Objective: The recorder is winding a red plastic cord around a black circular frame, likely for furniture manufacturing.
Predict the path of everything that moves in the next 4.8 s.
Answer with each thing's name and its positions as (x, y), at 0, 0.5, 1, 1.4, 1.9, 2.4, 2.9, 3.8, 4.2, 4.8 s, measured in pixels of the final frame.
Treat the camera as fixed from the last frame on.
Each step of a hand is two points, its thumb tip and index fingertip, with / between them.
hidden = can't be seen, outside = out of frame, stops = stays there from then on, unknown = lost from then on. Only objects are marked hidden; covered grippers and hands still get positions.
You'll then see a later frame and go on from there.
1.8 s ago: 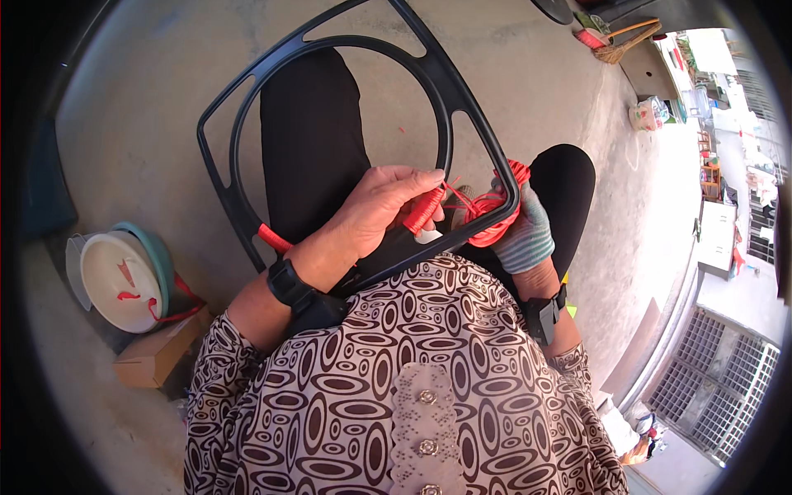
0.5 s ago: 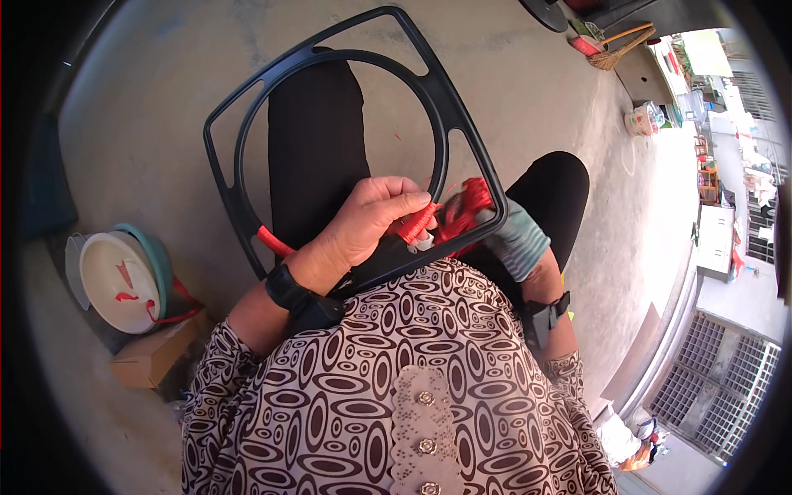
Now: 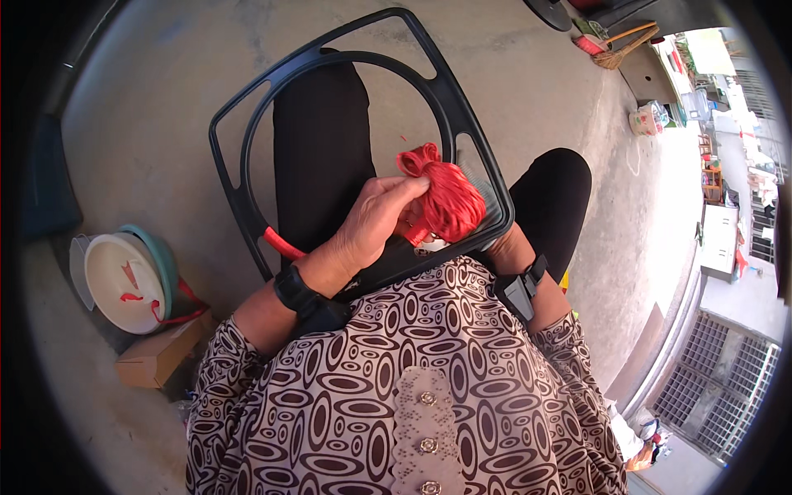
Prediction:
bundle of red plastic cord: (445, 196) (586, 208) (507, 225) (569, 238) (459, 188) (449, 150) (579, 219) (443, 162) (570, 221) (464, 191)
left hand: (423, 178)/(439, 199) (418, 178)/(442, 202) (432, 189)/(434, 203) (434, 188)/(436, 202) (438, 198)/(437, 207) (421, 180)/(443, 204) (438, 187)/(441, 206) (418, 174)/(444, 199) (436, 179)/(446, 202) (442, 193)/(444, 207)
right hand: (454, 167)/(415, 176) (601, 184)/(581, 182) (542, 203)/(520, 195) (575, 222)/(560, 210) (468, 182)/(446, 161) (494, 132)/(462, 135) (592, 199)/(564, 194) (487, 144)/(458, 140) (587, 191)/(560, 193) (480, 182)/(453, 155)

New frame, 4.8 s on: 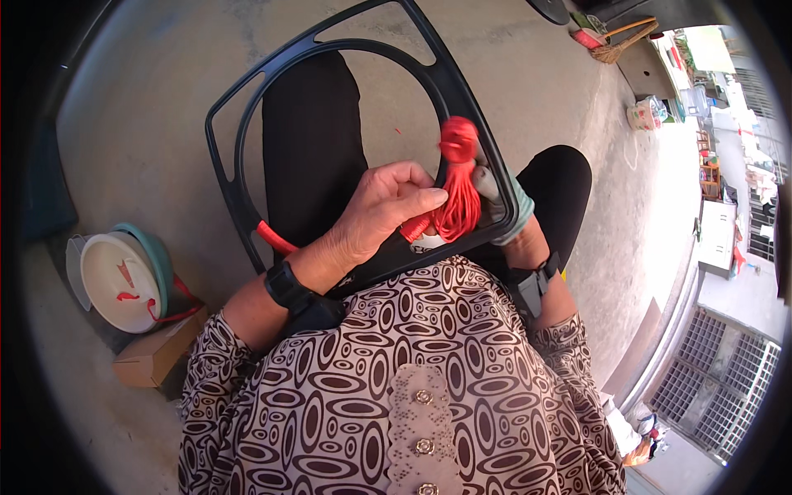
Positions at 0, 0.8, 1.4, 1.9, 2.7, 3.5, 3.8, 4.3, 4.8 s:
bundle of red plastic cord: (458, 183) (546, 200) (570, 212) (520, 212) (438, 154) (607, 233) (540, 222) (568, 225) (438, 177)
left hand: (435, 185)/(437, 200) (435, 175)/(446, 203) (428, 193)/(430, 208) (431, 191)/(438, 207) (410, 164)/(441, 187) (430, 184)/(436, 200) stops
right hand: (474, 174)/(447, 146) (570, 178)/(539, 178) (602, 197)/(581, 186) (533, 206)/(515, 188) (489, 137)/(459, 131) (621, 210)/(603, 214) (563, 203)/(541, 189) (582, 210)/(571, 198) (461, 164)/(433, 152)

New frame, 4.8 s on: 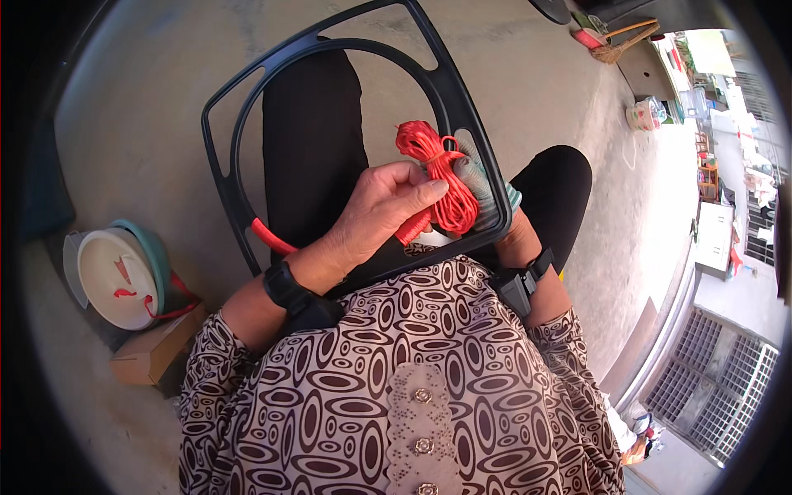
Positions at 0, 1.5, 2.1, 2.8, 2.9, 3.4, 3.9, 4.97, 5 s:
black plastic frame with circular opening: (350, 146) (352, 148) (348, 150) (345, 147) (344, 148) (344, 146) (342, 150) (333, 141) (333, 142)
bundle of red plastic cord: (439, 176) (458, 188) (441, 187) (596, 231) (574, 221) (439, 182) (439, 143) (494, 214) (493, 212)
left hand: (435, 188)/(432, 200) (435, 191)/(431, 202) (417, 169)/(437, 188) (423, 176)/(433, 195) (426, 179)/(431, 195) (432, 196)/(429, 196) (408, 171)/(433, 193) (432, 189)/(430, 187) (455, 218)/(456, 216)
right hand: (462, 163)/(433, 150) (466, 190)/(448, 161) (448, 177)/(419, 166) (609, 207)/(592, 206) (588, 196)/(565, 197) (455, 177)/(432, 146) (485, 131)/(459, 135) (463, 211)/(481, 225) (463, 210)/(480, 222)

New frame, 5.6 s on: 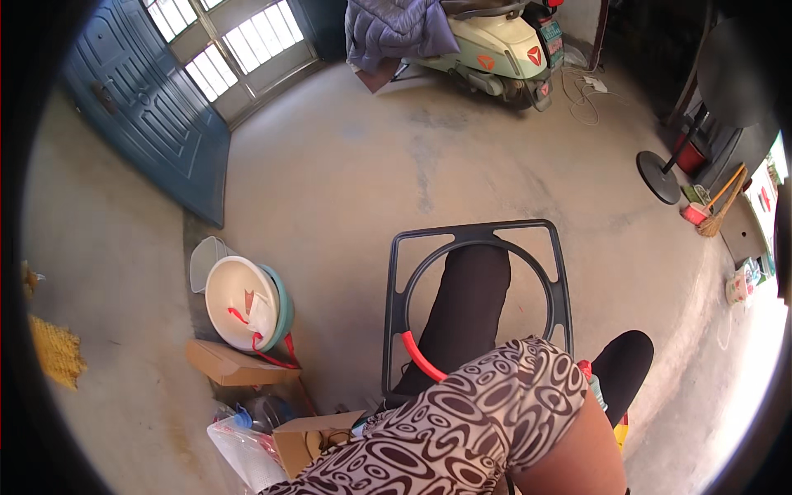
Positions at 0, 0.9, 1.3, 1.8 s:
left hand: (593, 471)/(592, 464) (604, 445)/(607, 435) (606, 444)/(612, 433) (606, 452)/(615, 438)
right hand: (557, 386)/(560, 384) (563, 381)/(571, 378) (567, 376)/(572, 373) (564, 374)/(564, 369)

